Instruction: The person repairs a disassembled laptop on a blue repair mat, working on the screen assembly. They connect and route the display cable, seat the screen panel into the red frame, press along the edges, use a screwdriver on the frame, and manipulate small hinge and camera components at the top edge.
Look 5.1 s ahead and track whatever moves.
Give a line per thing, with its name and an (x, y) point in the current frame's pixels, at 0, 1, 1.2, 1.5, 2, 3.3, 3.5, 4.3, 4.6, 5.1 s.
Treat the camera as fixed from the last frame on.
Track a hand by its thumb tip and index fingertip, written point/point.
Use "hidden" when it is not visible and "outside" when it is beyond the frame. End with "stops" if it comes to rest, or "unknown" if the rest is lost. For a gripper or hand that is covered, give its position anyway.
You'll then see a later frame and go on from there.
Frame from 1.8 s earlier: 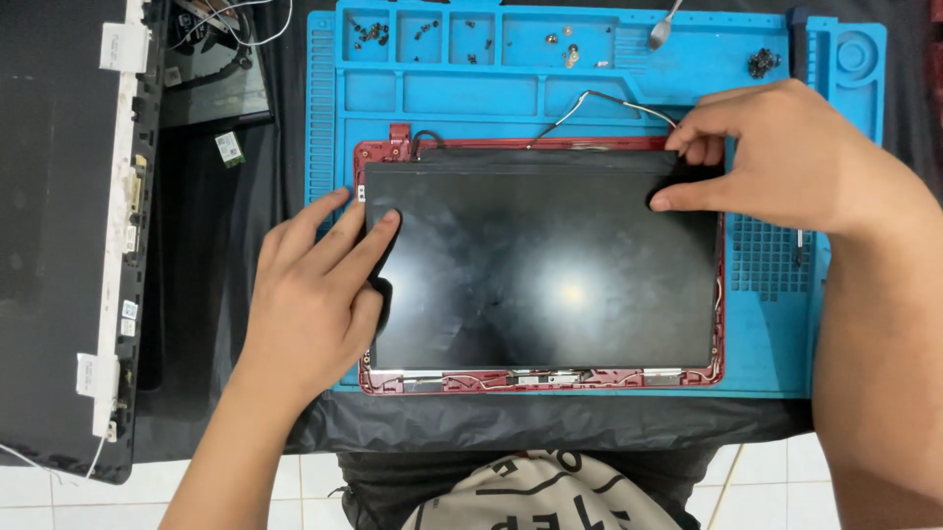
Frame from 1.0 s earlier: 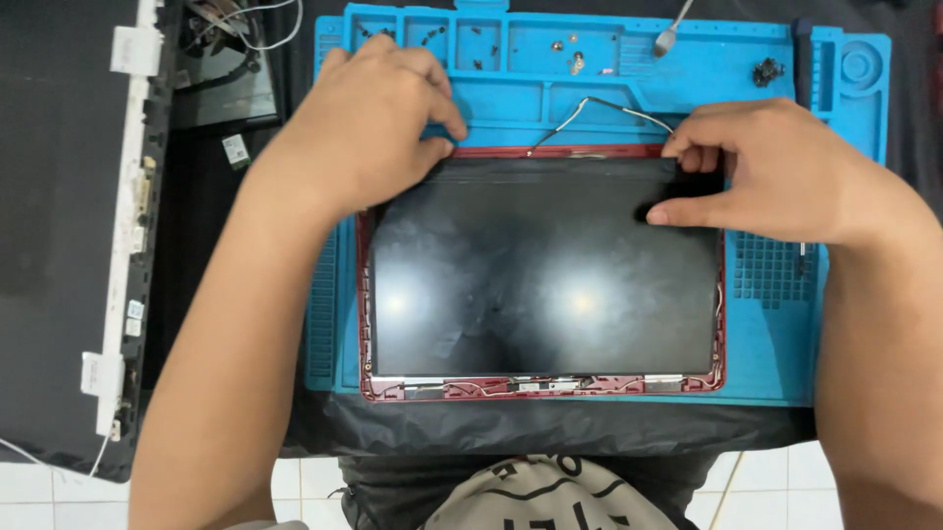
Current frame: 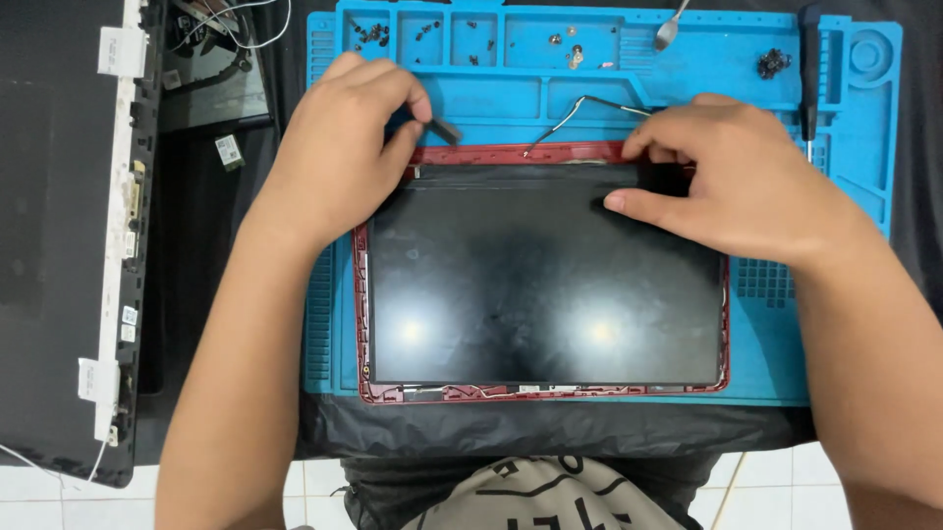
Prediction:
laptop screen panel: (545, 275) (547, 288) (543, 285) (535, 280) (533, 295) (506, 290) stops
display cable with gold connector: (498, 162) (498, 172) (496, 170) (492, 171) (472, 176) (427, 177) stops
left hand: (407, 130)/(415, 119) (408, 181)/(421, 171) (422, 192)/(426, 178) (441, 209)/(444, 180) (406, 187)/(428, 161) (413, 155)/(410, 140) (404, 155)/(409, 143) (400, 193)/(400, 186) (403, 195)/(396, 185) (403, 193)/(408, 187)
right hand: (617, 210)/(637, 158) (607, 228)/(617, 164) (613, 210)/(616, 184) (596, 199)/(605, 166) (573, 196)/(581, 169) (475, 192)/(455, 179) (475, 197)/(448, 185) (469, 209)/(434, 194) (471, 208)/(436, 196) (459, 194)/(440, 183)

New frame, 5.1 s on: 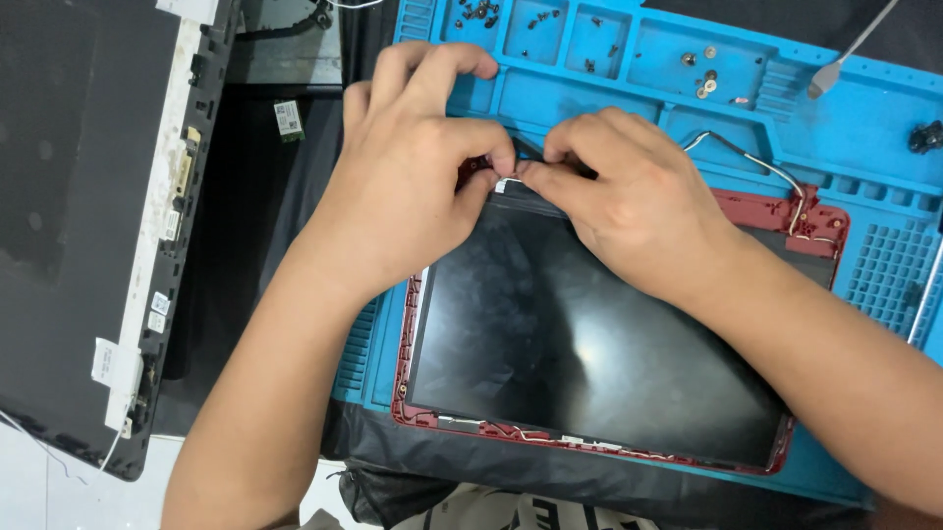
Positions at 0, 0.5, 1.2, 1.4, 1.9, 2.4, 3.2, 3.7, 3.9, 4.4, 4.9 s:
display cable with gold connector: (523, 171) (518, 169) (579, 175) (574, 174) (578, 178) (553, 173) (577, 177) (594, 174) (600, 172) (606, 179) (606, 180)
left hand: (482, 180)/(493, 177) (478, 184)/(496, 183) (479, 203)/(495, 177) (478, 208)/(492, 179) (483, 209)/(500, 179) (491, 216)/(506, 181) (517, 235)/(550, 177) (535, 241)/(567, 173) (540, 248)/(585, 172) (555, 246)/(583, 185) (560, 252)/(583, 182)
right hand: (546, 192)/(529, 177) (556, 196)/(528, 184) (628, 130)/(599, 119) (643, 156)/(618, 139) (629, 186)/(611, 159) (585, 191)/(574, 177) (610, 200)/(584, 178) (641, 186)/(623, 164) (652, 187)/(634, 171) (653, 196)/(642, 181) (664, 189)/(665, 181)

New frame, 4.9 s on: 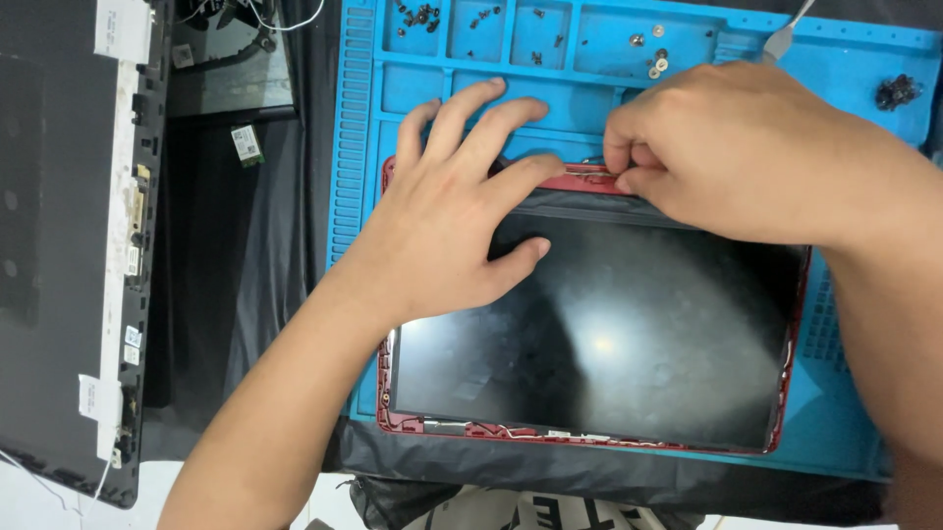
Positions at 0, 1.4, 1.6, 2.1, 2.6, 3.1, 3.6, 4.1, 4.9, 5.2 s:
laptop screen panel: (595, 317) (589, 306) (591, 296) (610, 294) (679, 136) (524, 7) (528, 20) (543, 27) (552, 38) (551, 41)
display cable with gold connector: (578, 172) (586, 162) (586, 162) (586, 162) (586, 162) (586, 162) (574, 157) (593, 157) (671, 134) (672, 136)
left hand: (537, 247)/(552, 176) (564, 272)/(552, 199) (569, 262)/(539, 212) (578, 262)/(552, 204) (385, 213)/(455, 115) (352, 21)/outside (356, 21)/outside (366, 24)/outside (380, 27)/(390, 4) (385, 32)/outside
right hand: (636, 177)/(637, 169) (657, 409)/(670, 323) (684, 434)/(691, 374) (754, 408)/(737, 389) outside (809, 149)/(827, 131) (667, 146)/(657, 136) (679, 122)/(701, 102) (697, 113)/(750, 119) (697, 113)/(749, 123)

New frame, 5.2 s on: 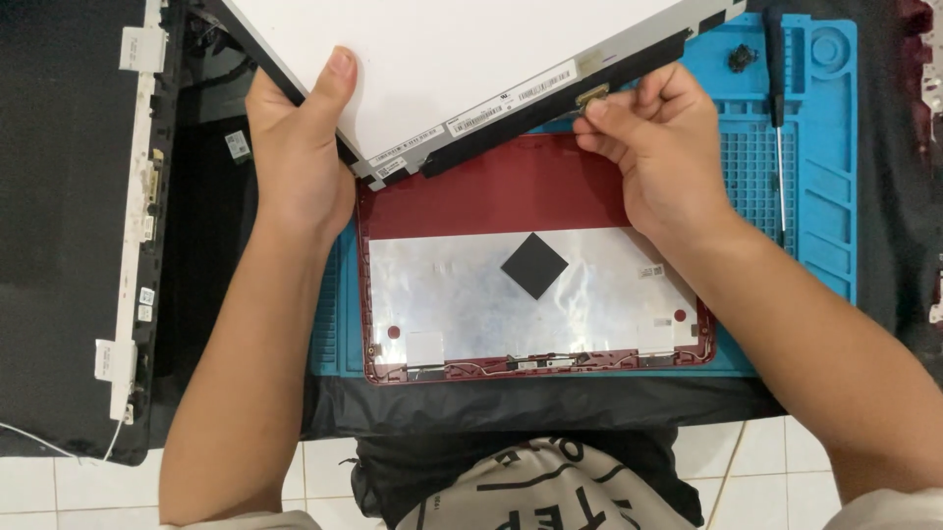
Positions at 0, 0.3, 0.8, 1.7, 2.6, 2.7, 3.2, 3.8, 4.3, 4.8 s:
laptop screen panel: (471, 56) (479, 61) (475, 58) (470, 66) (476, 69) (477, 72) (548, 94) (589, 292) (554, 263) (548, 267)
display cable with gold connector: (575, 113) (577, 115) (555, 125) (534, 145) (556, 130) (540, 144) (519, 142) (492, 138) stops
left hand: (342, 58)/(342, 37) (351, 63)/(350, 37) (339, 54)/(340, 29) (333, 53)/(330, 22) (334, 56)/(323, 16) (336, 57)/(329, 19) (390, 165)/(383, 131) (433, 352)/(452, 310) (369, 310)/(428, 268) (369, 301)/(402, 265)
right hand: (599, 100)/(638, 101) (601, 101)/(643, 102) (600, 95)/(600, 98) (588, 114)/(571, 113) (593, 112)/(577, 117) (596, 130)/(573, 117) (737, 95)/(694, 78) (661, 191)/(673, 178) (656, 181)/(686, 158) (666, 215)/(695, 146)

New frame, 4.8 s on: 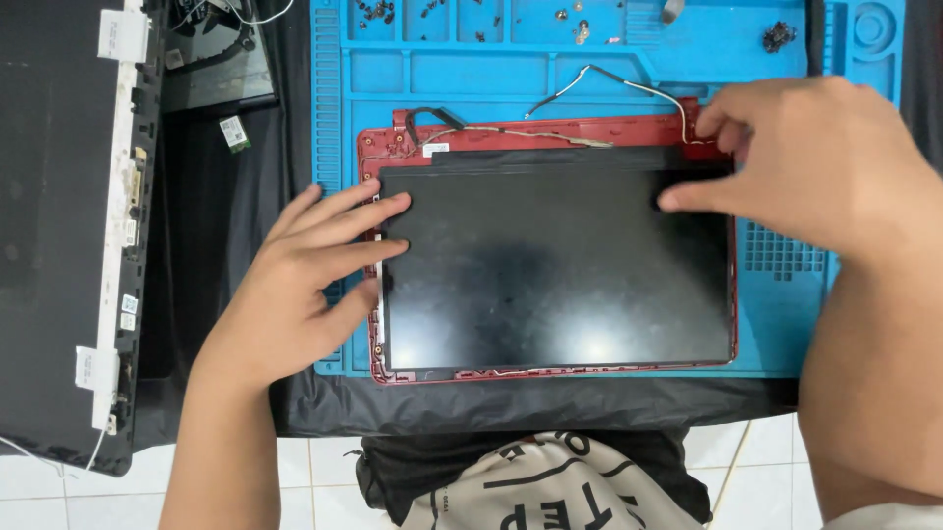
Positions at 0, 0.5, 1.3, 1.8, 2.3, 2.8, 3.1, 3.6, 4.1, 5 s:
display cable with gold connector: (510, 131) (510, 131) (510, 131) (510, 131) (510, 131) (518, 133) (508, 125) (455, 136) (455, 149) (469, 147)
left hand: (371, 293)/(404, 255) (404, 281)/(394, 222) (410, 249)/(368, 170) (407, 247)/(372, 164) (450, 278)/(402, 184) (464, 199)/(452, 120) (444, 185)/(429, 151) (445, 199)/(434, 157) (446, 199)/(440, 150) (460, 208)/(457, 146)
right hand: (683, 206)/(719, 132) (674, 199)/(723, 129) (647, 241)/(653, 140) (629, 198)/(646, 132) (593, 158)/(586, 114) (573, 173)/(552, 130) (787, 104)/(777, 77) (488, 152)/(484, 127) (500, 152)/(489, 152) (512, 143)/(508, 139)

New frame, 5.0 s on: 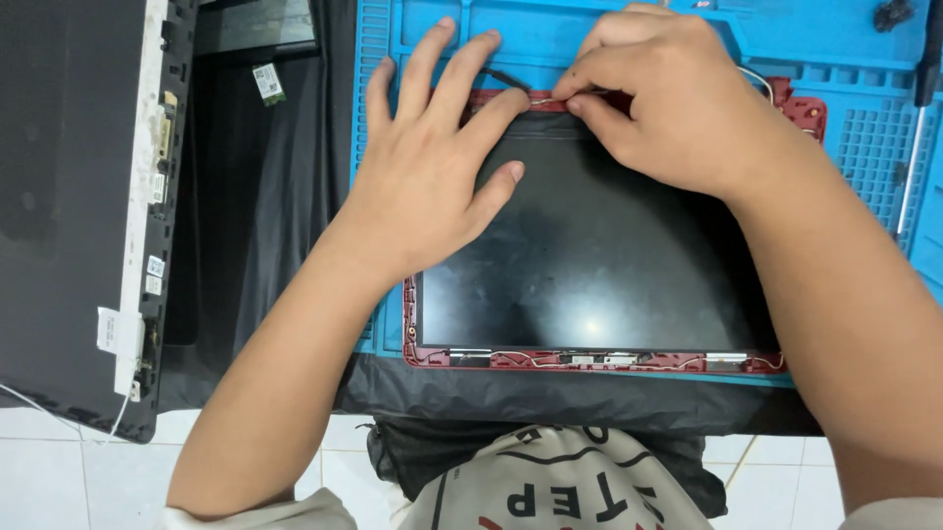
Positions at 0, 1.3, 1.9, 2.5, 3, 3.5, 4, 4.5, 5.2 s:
display cable with gold connector: (548, 100) (564, 105) (563, 105) (564, 100) (563, 101) (568, 103) (564, 104) stops
left hand: (513, 172)/(520, 102) (541, 195)/(559, 103) (551, 198)/(564, 110) (567, 217)/(562, 105) (576, 219)/(576, 102) (578, 216)/(580, 103) (589, 239)/(584, 110) (589, 240)/(582, 109) (586, 232)/(591, 102)
right hand: (578, 105)/(575, 100) (609, 95)/(595, 87) (617, 102)/(601, 102) (622, 102)/(607, 95) (617, 96)/(607, 92) (627, 98)/(605, 89) (609, 95)/(604, 80) (608, 94)/(613, 68) (648, 105)/(626, 79)

